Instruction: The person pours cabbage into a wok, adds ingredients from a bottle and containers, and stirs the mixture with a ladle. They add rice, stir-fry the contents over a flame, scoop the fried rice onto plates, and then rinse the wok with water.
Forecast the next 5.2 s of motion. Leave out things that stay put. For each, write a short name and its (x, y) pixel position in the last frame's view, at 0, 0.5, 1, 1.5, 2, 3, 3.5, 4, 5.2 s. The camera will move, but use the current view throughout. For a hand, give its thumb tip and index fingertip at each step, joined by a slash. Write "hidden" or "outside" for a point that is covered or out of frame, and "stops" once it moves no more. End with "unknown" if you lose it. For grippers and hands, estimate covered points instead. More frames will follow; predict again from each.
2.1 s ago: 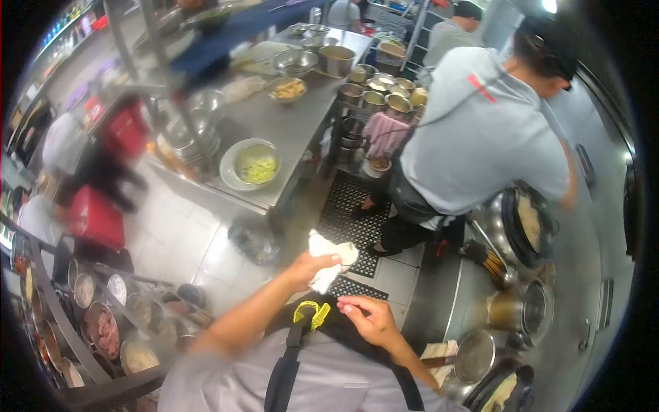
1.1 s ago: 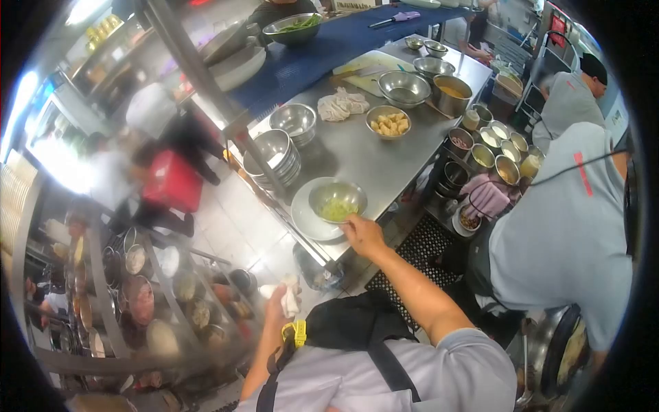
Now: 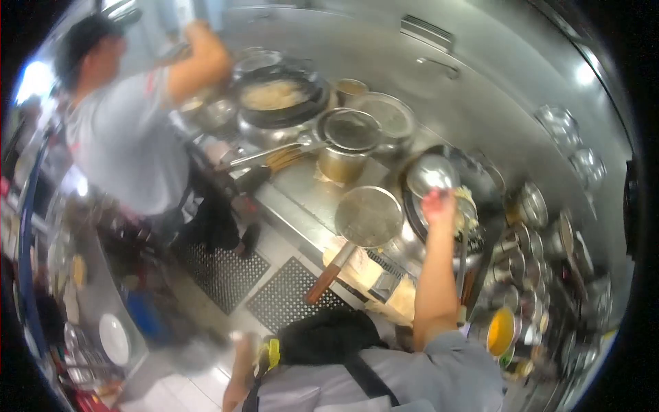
white cloth: (241, 337) (243, 326) (246, 351) (250, 374) (253, 393) (227, 349) hidden hidden (400, 298)
small steel bowl: (432, 177) (454, 168) (155, 258) (99, 293) (65, 342) hidden hidden hidden hidden
squeeze bottle with cream cap: hidden hidden hidden hidden hidden hidden (523, 371) (523, 371) (534, 295)
left hand: (249, 337)/(254, 336) (252, 326)/(247, 330) (202, 361)/(205, 367) (254, 384)/(261, 390) (251, 381)/(255, 387) (220, 377)/(220, 377) (280, 177)/(283, 167) (268, 41)/(280, 48) (403, 312)/(401, 297)
right hand: (453, 188)/(440, 187) (472, 187)/(454, 184) (162, 266)/(165, 260) (100, 299)/(101, 292) (61, 335)/(58, 330) (267, 338)/(272, 332) (394, 350)/(394, 349) (510, 374)/(511, 377) (524, 313)/(545, 295)

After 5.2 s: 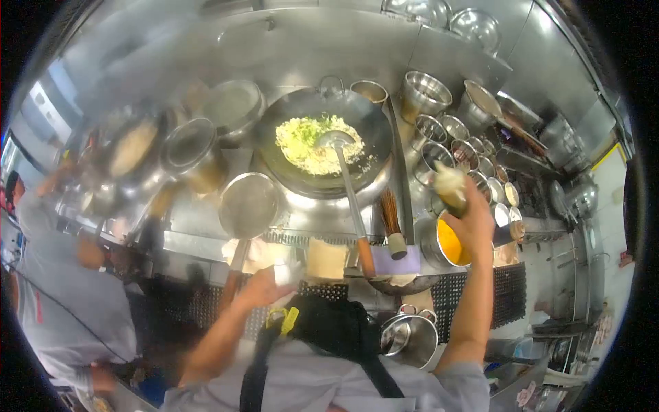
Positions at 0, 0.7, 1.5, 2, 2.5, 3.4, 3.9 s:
white cloth: (287, 274) (248, 260) (303, 194) (313, 197) (312, 194) (309, 192) (316, 199)
squeeze bottle with cream cap: (451, 190) (384, 169) (522, 267) (515, 250) stops
steel ladle with wooden handle: (350, 196) (350, 196) (350, 196) (350, 196) (352, 183) (330, 164) (375, 202)
left hand: (296, 287)/(292, 272) (253, 248)/(260, 245) (306, 177)/(314, 183) (316, 181)/(317, 184) (315, 184)/(320, 185) (311, 182)/(314, 181) (314, 190)/(319, 191)
right hand: (453, 215)/(469, 180) (394, 196)/(399, 160) (514, 263)/(526, 273) (504, 249)/(515, 249) (360, 241)/(366, 208) (356, 202)/(355, 181) (432, 259)/(423, 233)

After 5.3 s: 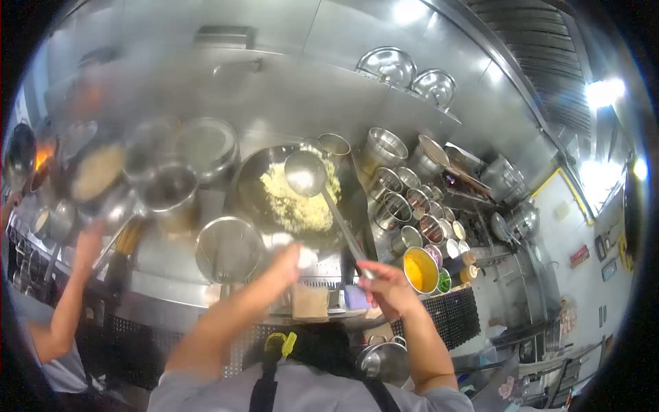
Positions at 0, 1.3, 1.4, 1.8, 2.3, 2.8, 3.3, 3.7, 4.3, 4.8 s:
white cloth: (298, 252) (306, 251) (320, 266) (316, 286) (318, 251) (302, 239) (299, 236) (276, 260) hidden (111, 341)
steel ladle with wooden handle: (338, 218) (350, 169) (380, 169) (377, 161) (365, 174) (366, 153) (341, 154) (328, 211) (328, 232) (328, 232)
black wok: (301, 194) (294, 199) (299, 213) (300, 220) (299, 197) (300, 193) stops
left hand: (300, 245)/(302, 245) (310, 242)/(313, 242) (315, 247)/(320, 248) (318, 275)/(323, 274) (315, 238)/(322, 242) (303, 230)/(307, 235) (303, 230)/(305, 237) (283, 251)/(287, 251) unknown
right hand: (368, 284)/(360, 268) (377, 110)/(380, 117) (415, 98)/(417, 112) (413, 92)/(415, 104) (373, 109)/(374, 111) (375, 94)/(375, 99) (342, 103)/(347, 110) (357, 224)/(357, 218) (334, 296)/(334, 300) (337, 295)/(335, 298)

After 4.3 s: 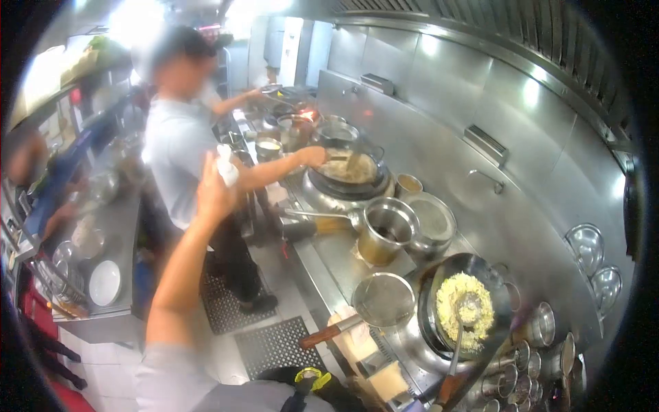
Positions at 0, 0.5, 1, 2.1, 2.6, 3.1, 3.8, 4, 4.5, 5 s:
white cloth: (226, 167) (308, 245) (274, 366) (209, 351) (215, 345) (217, 341) (216, 397) (217, 405) (208, 403) (191, 338)
left hand: (230, 177)/(220, 158) (313, 265)/(322, 242) (279, 367)/(288, 361) (200, 350)/(222, 341) (207, 341)/(227, 335) (216, 337)/(229, 333) outside (224, 408)/(219, 406) (218, 406)/(210, 402) (189, 340)/(195, 335)
right hand: (411, 392)/(406, 395) (411, 394)/(407, 395) (404, 393)/(401, 392) (244, 364)/(237, 354) (247, 373)/(242, 365) (259, 363)/(252, 355) (473, 114)/(472, 92) (462, 111)/(461, 88) (476, 123)/(480, 92) (344, 190)/(342, 198)

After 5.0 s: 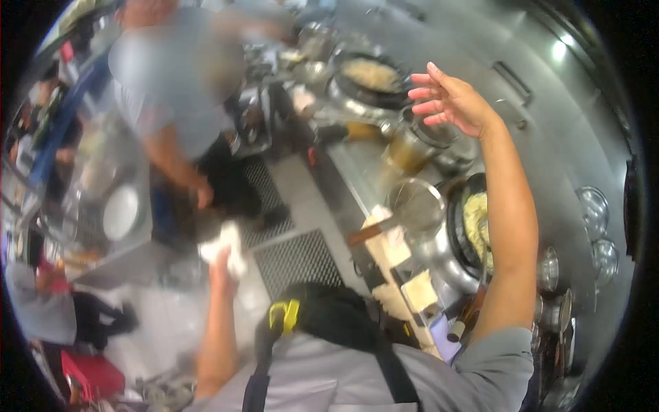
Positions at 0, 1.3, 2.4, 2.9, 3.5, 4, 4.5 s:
white cloth: (227, 248) (224, 172) (269, 166) (273, 227) (294, 229) (270, 258) (256, 273)
left hand: (225, 250)/(231, 245) (221, 166)/(229, 156) (271, 155)/(277, 154) (265, 226)/(280, 221) (296, 229)/(307, 222) (244, 309)/(233, 310) (260, 288)/(251, 287)
right hand: (430, 65)/(414, 81) (398, 93)/(384, 106) (417, 127)/(408, 138) (379, 273)/(369, 264) (395, 321)/(397, 322) (390, 313)/(394, 313) (382, 309)/(382, 313)

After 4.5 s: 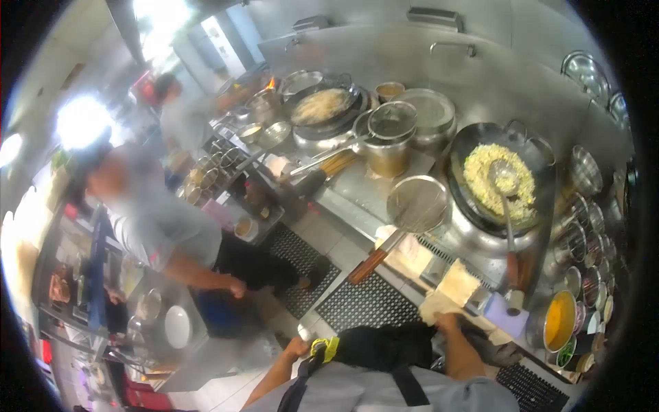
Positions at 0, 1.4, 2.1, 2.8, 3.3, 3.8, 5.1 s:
white cloth: (304, 333) (475, 224) (370, 226) (432, 239) (482, 218) (484, 220) (476, 225)
steel ladle with wooden handle: (509, 221) (522, 208) (510, 229) (513, 216) (531, 195) (530, 235) (540, 239)
left hand: (310, 344)/(304, 345) (476, 203)/(486, 218) (376, 223)/(382, 218) (437, 223)/(440, 230) (488, 205)/(492, 210) (487, 213)/(490, 217) (485, 227)/(488, 229)
right hand: (434, 315)/(437, 318) (531, 262)/(539, 235) (476, 264)/(480, 248) (514, 266)/(521, 246) (531, 216)/(537, 198) (537, 297)/(542, 271) (564, 301)/(566, 277)

